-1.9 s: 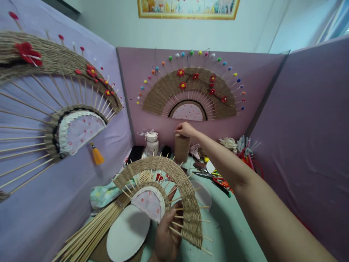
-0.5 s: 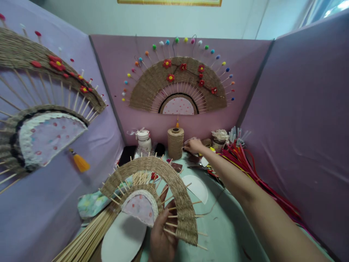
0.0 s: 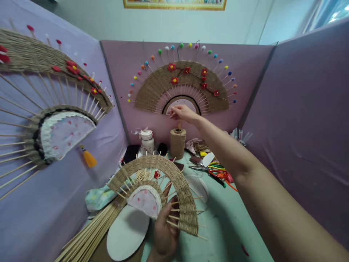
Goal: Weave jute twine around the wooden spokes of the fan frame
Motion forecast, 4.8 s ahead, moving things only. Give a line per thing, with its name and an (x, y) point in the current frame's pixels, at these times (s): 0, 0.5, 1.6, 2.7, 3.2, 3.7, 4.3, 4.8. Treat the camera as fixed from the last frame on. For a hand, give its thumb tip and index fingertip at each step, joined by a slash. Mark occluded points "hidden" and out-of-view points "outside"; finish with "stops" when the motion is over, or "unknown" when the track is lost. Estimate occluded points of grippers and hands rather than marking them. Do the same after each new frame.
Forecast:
half-woven fan frame with wooden spokes: (153, 188) (146, 187) (150, 188) (146, 189) (151, 188) (152, 188) (150, 188) (146, 188)
jute twine strand: (169, 114) (289, 99) (189, 127) (212, 140) (191, 158) (187, 146) (168, 130) (204, 103)
left hand: (173, 203)/(174, 193) (166, 199)/(170, 195) (169, 201)/(172, 193) (168, 200)/(172, 196) (168, 200)/(166, 187) (168, 201)/(166, 188) (169, 199)/(168, 188) (169, 199)/(165, 183)
right hand: (171, 106)/(173, 113) (346, 64)/(327, 85) (187, 128)/(187, 129) (213, 142)/(215, 146) (192, 155)/(195, 156) (184, 143)/(184, 144) (170, 128)/(172, 130) (207, 96)/(206, 98)

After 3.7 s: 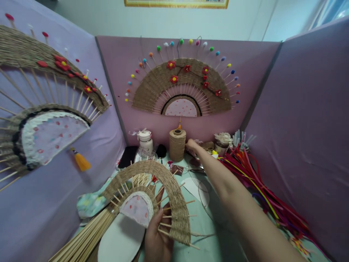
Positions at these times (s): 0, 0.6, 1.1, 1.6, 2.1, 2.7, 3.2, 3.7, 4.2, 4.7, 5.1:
half-woven fan frame with wooden spokes: (147, 194) (145, 194) (141, 194) (140, 195) (135, 196) (137, 195) (142, 195) (141, 194) (143, 194) (139, 194) (157, 194)
jute twine strand: (187, 148) (167, 131) (204, 103) (141, 88) outside (222, 221) (222, 221) (186, 157) (175, 126) (237, 104) (226, 259)
left hand: (164, 209)/(163, 194) (165, 208)/(165, 194) (165, 208)/(162, 188) (163, 207)/(165, 194) (160, 207)/(165, 199) (161, 207)/(163, 198) (162, 207)/(166, 201) (163, 207)/(166, 206) (162, 206)/(161, 191) (165, 207)/(168, 199) (176, 219)/(181, 200)
right hand: (183, 144)/(184, 146) (168, 129)/(171, 131) (208, 95)/(207, 98) (143, 83)/(146, 89) unknown

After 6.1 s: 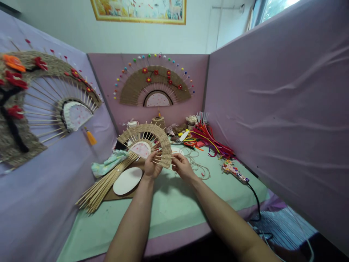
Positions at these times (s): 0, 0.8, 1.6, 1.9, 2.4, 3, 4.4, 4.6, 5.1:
half-woven fan frame with wooden spokes: (146, 143) (142, 142) (140, 143) (138, 143) (137, 143) (130, 143) (144, 141) (146, 141) (150, 144)
left hand: (158, 151)/(162, 146) (155, 152)/(160, 145) (153, 149)/(156, 141) (152, 149)/(154, 140) (151, 148)/(156, 141) (150, 148)/(155, 142) (159, 152)/(167, 150) (159, 152)/(168, 151) (160, 154)/(168, 152)
right hand: (172, 157)/(173, 159) (175, 158)/(174, 158) (172, 163)/(169, 162) (171, 163)/(169, 162) (171, 164)/(169, 164) (171, 164)/(168, 165) (173, 161)/(176, 165) (173, 164)/(177, 167) (174, 160)/(178, 165)

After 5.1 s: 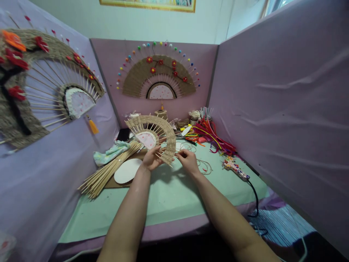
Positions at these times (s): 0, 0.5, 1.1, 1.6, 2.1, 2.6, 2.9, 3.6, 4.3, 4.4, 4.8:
half-woven fan frame with wooden spokes: (152, 135) (151, 134) (155, 136) (159, 137) (160, 138) (161, 139) (162, 140) (164, 141) (167, 143) (168, 143) (170, 144)
jute twine strand: (176, 154) (176, 153) (178, 152) (179, 151) (181, 150) (182, 149) (183, 149) (185, 148) (189, 146) (191, 145) (193, 144)
left hand: (161, 147)/(169, 145) (161, 147)/(169, 146) (162, 151)/(171, 151) (162, 153)/(171, 143) (163, 154)/(172, 146) (162, 155)/(171, 147) (162, 156)/(171, 148) (161, 156)/(170, 149) (162, 160)/(170, 153) (162, 160)/(171, 155) (163, 163)/(171, 159)
right hand: (175, 153)/(178, 158) (177, 152)/(180, 156) (178, 152)/(178, 155) (179, 151)/(182, 155) (182, 149)/(183, 152) (182, 149)/(182, 151) (184, 148)/(183, 150) (185, 147)/(185, 150) (190, 145)/(190, 146) (191, 144)/(191, 146) (194, 144)/(192, 146)

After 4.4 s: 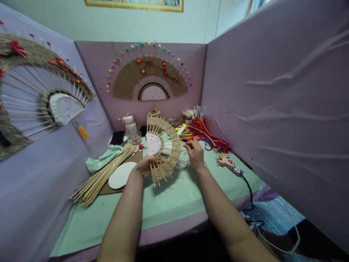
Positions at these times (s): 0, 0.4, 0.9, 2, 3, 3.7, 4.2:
half-woven fan frame with wooden spokes: (161, 144) (164, 146) (163, 147) (165, 157) (152, 171) (154, 173) (154, 175)
jute twine strand: (184, 145) (187, 144) (186, 143) (185, 147) (176, 157) stops
left hand: (157, 162)/(165, 156) (158, 165)/(166, 160) (156, 165)/(164, 162) (159, 151)/(161, 152) (148, 162)/(150, 163) (150, 165)/(151, 164) (152, 166)/(152, 166)
right hand: (184, 144)/(185, 146) (187, 144)/(186, 145) (186, 144)/(185, 142) (184, 147)/(184, 146) (175, 158)/(177, 159) (177, 155)/(179, 157) (176, 158)/(180, 158)

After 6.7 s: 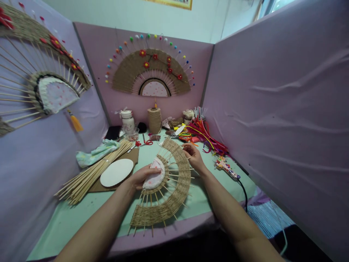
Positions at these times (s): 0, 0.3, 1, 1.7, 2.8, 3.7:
half-woven fan frame with wooden spokes: (165, 182) (167, 182) (170, 180) (172, 180) (168, 184) (168, 182)
left hand: (162, 171)/(163, 168) (164, 172)/(164, 168) (165, 170)/(163, 166) (167, 169)/(166, 165) (166, 158)/(167, 152) (165, 159)/(168, 157)
right hand: (183, 150)/(183, 147) (187, 147)/(187, 149) (187, 142)/(176, 151) (186, 143)/(175, 154) (177, 149)/(176, 145) (177, 149)/(177, 146)

